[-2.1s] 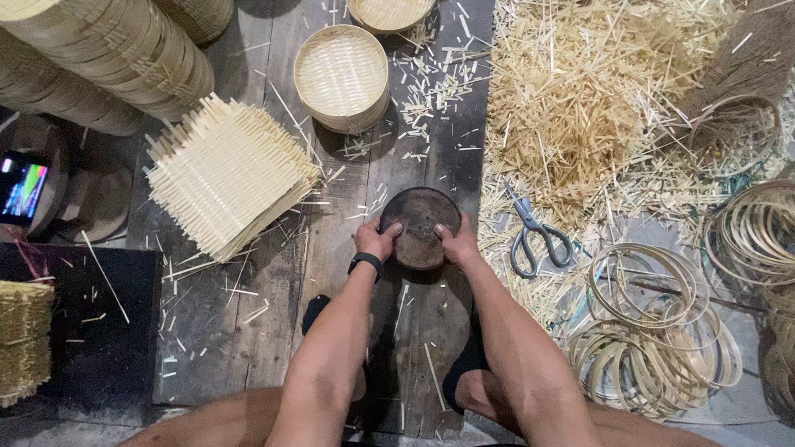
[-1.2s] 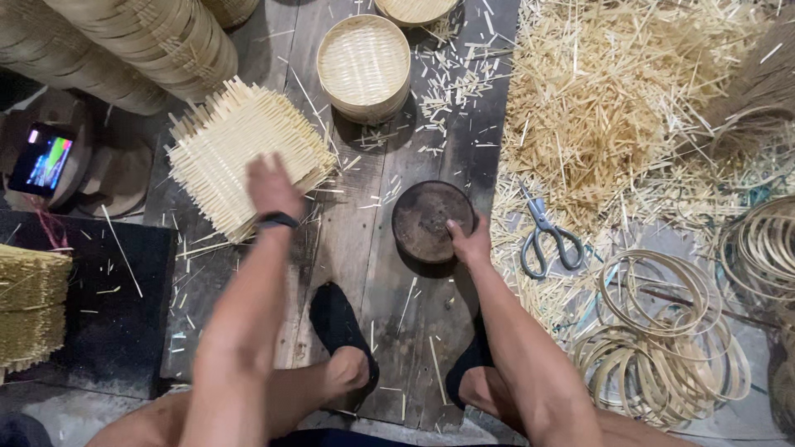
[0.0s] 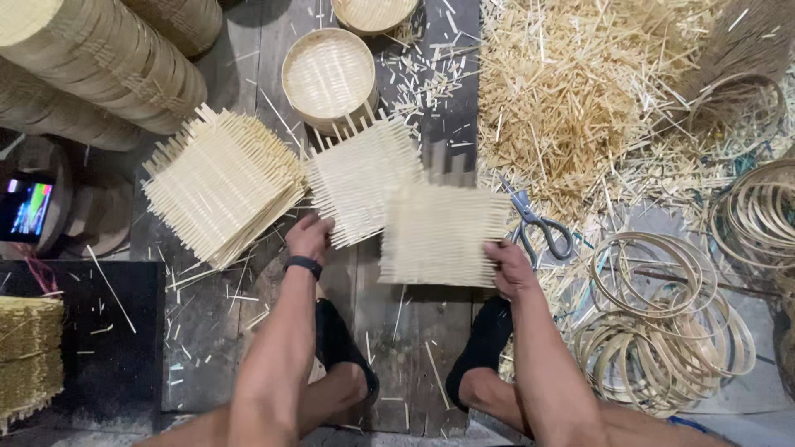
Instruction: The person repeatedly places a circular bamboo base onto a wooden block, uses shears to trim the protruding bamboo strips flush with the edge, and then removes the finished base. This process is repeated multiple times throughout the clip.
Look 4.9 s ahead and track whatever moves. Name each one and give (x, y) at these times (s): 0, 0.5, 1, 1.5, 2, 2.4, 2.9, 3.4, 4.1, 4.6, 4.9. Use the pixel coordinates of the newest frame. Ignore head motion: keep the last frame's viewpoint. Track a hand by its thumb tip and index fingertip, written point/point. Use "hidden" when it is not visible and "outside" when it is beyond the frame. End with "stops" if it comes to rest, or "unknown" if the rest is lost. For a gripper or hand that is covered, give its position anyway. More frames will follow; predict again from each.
woven bamboo mat: (441, 233) (430, 226) (418, 218) stops
woven bamboo mat: (365, 179) (170, 195) (154, 240) stops
thin bamboo hoop: hidden hidden hidden hidden (622, 275) (511, 223) (434, 233) (428, 219) (444, 247) (418, 217) (412, 224)
left hand: (332, 215)/(316, 215) (226, 241)/(202, 249) (381, 223)/(372, 218) (364, 213)/(332, 199) (393, 227)/(377, 202) (412, 209)/(419, 199) (375, 202)/(387, 211) (364, 196)/(380, 207) (396, 198)/(386, 192) (360, 190)/(368, 200) (367, 210)/(364, 207)
right hand: (485, 244)/(480, 234) (469, 234)/(472, 231) (456, 229)/(464, 228) (560, 249)/(584, 237) (606, 272)/(608, 269) (569, 184)/(576, 209) (485, 186)/(486, 216) (496, 188)/(479, 211) (514, 191)/(497, 206) (481, 190)/(466, 202) (456, 218)/(461, 216)

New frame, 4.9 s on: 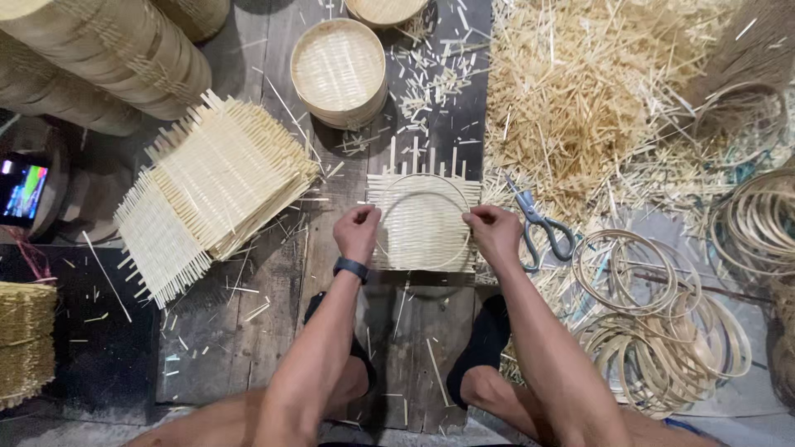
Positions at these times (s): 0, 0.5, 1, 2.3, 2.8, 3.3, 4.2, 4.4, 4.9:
left hand: (379, 208)/(375, 205) (377, 219)/(371, 215) (377, 221)/(370, 219) (408, 184)/(410, 177) (418, 184)/(419, 183) (420, 185)/(420, 181) (416, 182)/(417, 185) (416, 183)/(415, 184) (410, 187)/(411, 188)
right hand: (468, 216)/(473, 213) (463, 218)/(467, 212) (463, 218)/(467, 214) (419, 253)/(419, 270) (420, 269)/(416, 283) (417, 268)/(416, 281) (414, 269)/(418, 282) (413, 275)/(412, 283) (432, 211)/(431, 210)

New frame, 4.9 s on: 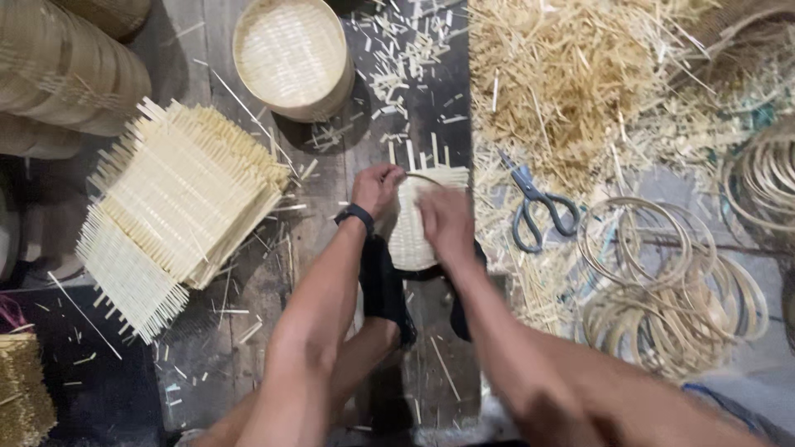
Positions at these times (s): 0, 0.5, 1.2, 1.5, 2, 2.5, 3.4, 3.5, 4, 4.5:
round dark wooden block: hidden hidden hidden hidden (412, 214) (425, 208) (437, 209) (435, 209) (439, 215) (430, 222)
woven bamboo mat: (419, 222) (418, 227) (406, 225) (415, 199) (425, 222) (438, 211) (442, 211) (440, 211) (441, 219) (430, 223)
thin bamboo hoop: (417, 223) (419, 229) (408, 227) (411, 200) (415, 218) (425, 212) (437, 211) (436, 212) (439, 218) (428, 225)
grey-handled metal shears: (535, 204) (535, 204) (535, 204) (535, 204) (535, 204) (524, 190) (503, 224) (496, 218) (517, 208) (502, 210)
left hand: (398, 171)/(399, 171) (403, 173)/(388, 163) (369, 203)/(367, 204) (381, 185)/(363, 180) (396, 260)/(400, 241) (435, 240)/(422, 193) (452, 235)/(423, 191) (452, 237)/(425, 191) (444, 253)/(439, 194) (454, 242)/(425, 195)
right hand: (424, 203)/(423, 201) (411, 166)/(414, 170) (385, 176)/(402, 165) (624, 179)/(639, 158) (542, 245)/(546, 234) (532, 208)/(558, 193) (499, 240)/(515, 226) (498, 232)/(515, 230) (514, 223)/(536, 221) (507, 224)/(527, 210)

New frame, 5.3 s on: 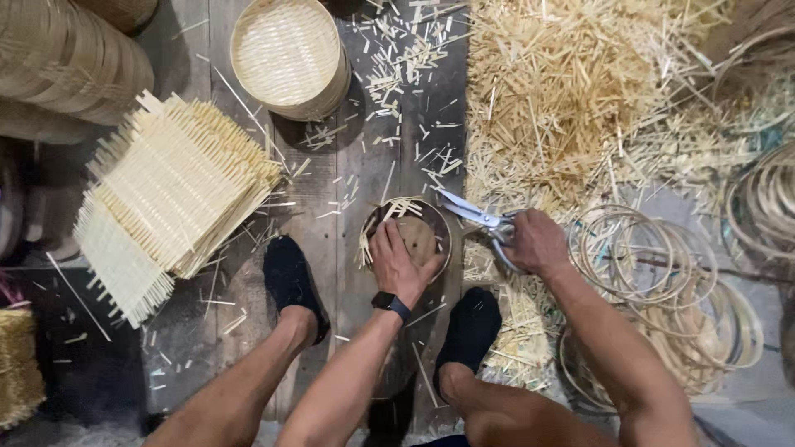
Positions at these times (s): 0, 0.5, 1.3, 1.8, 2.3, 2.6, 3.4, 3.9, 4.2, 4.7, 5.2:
round dark wooden block: (409, 238) (411, 242) (407, 240) (406, 241) (406, 242) (414, 242) (424, 253) (422, 253) (425, 244) (423, 247) (496, 240)
thin bamboo hoop: (406, 241) (411, 241) (410, 239) (407, 241) (406, 242) (413, 244) (424, 253) (422, 253) (424, 243) (416, 243) (399, 234)
grey-handled metal shears: (492, 226) (478, 228) (472, 223) (476, 224) (493, 217) (533, 194) (526, 200) stops
left hand: (441, 258)/(395, 219) (435, 265)/(405, 215) (433, 268)/(413, 214) (420, 275)/(418, 220) (402, 278)/(428, 229) (407, 207)/(400, 202) (390, 236)/(385, 237) (378, 242)/(380, 241) (405, 276)/(408, 278) (388, 245)/(393, 233) (365, 201)/(360, 201)
right hand: (498, 242)/(522, 225) (485, 242)/(508, 221) (480, 237)/(504, 224) (490, 235)/(503, 224) (498, 228)/(512, 222) (513, 225)/(543, 200) (465, 258)/(467, 261) (463, 263)/(462, 266) (455, 269)/(456, 273) (409, 267)/(448, 221) (517, 243)/(500, 222)

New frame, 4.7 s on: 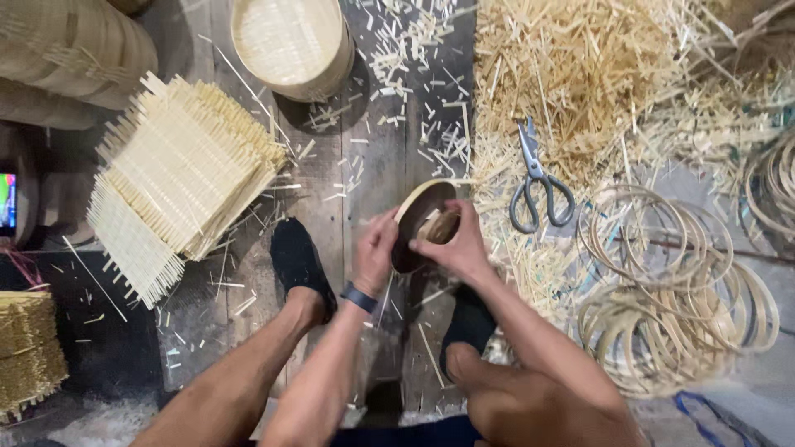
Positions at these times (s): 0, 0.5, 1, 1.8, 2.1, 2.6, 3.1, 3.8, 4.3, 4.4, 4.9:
round dark wooden block: (429, 226) (501, 216) (502, 228) (441, 227) (415, 212) (422, 222) (426, 238) hidden hidden hidden hidden
woven bamboo mat: (419, 222) (407, 216) (403, 172) (282, 28) stops
woven bamboo mat: (134, 243) (134, 243) (134, 243) (134, 243) (134, 243) (119, 237) (353, 148) (427, 215) stops
thin bamboo hoop: (422, 223) (407, 216) (403, 172) (282, 28) stops
thin bamboo hoop: hidden hidden hidden hidden hidden hidden hidden hidden (638, 233) (642, 239) (531, 240)
left hand: (394, 225)/(399, 214) (372, 182)/(368, 183) (389, 230)/(402, 213) (305, 93)/(306, 67) (272, 171)/(217, 114) (162, 277)/(132, 261) (291, 232)/(293, 216) (381, 219)/(372, 207) (376, 207)/(347, 189) (369, 196)/(336, 177) (430, 193)/(424, 162)
right hand: (415, 247)/(454, 202) (523, 220)/(507, 201) (538, 232)/(511, 215) (476, 223)/(456, 219) (448, 217)/(439, 216) (463, 242)/(461, 251) (495, 209)/(473, 207) (470, 213)/(482, 205) (589, 258)/(603, 253) (602, 256)/(607, 258) (583, 231)/(570, 232)

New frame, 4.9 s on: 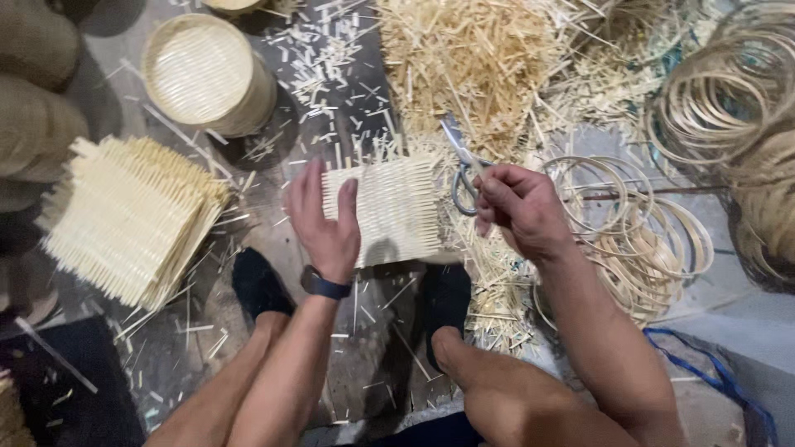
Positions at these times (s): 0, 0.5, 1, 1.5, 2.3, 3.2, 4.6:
thin bamboo hoop: (453, 205) (378, 221) (384, 242) (373, 229) (378, 215) (382, 223) (380, 230)
left hand: (356, 189)/(342, 163) (299, 220)/(329, 219) (312, 212)/(320, 236) (316, 226)/(316, 221) (333, 219)/(327, 215) (353, 191)/(351, 183) (358, 184)/(362, 181)
right hand: (489, 183)/(480, 188) (445, 169)/(428, 183) (429, 182)/(430, 211) (427, 200)/(431, 196) (419, 203)/(424, 197) (409, 235)/(416, 250) (388, 270)/(390, 279)

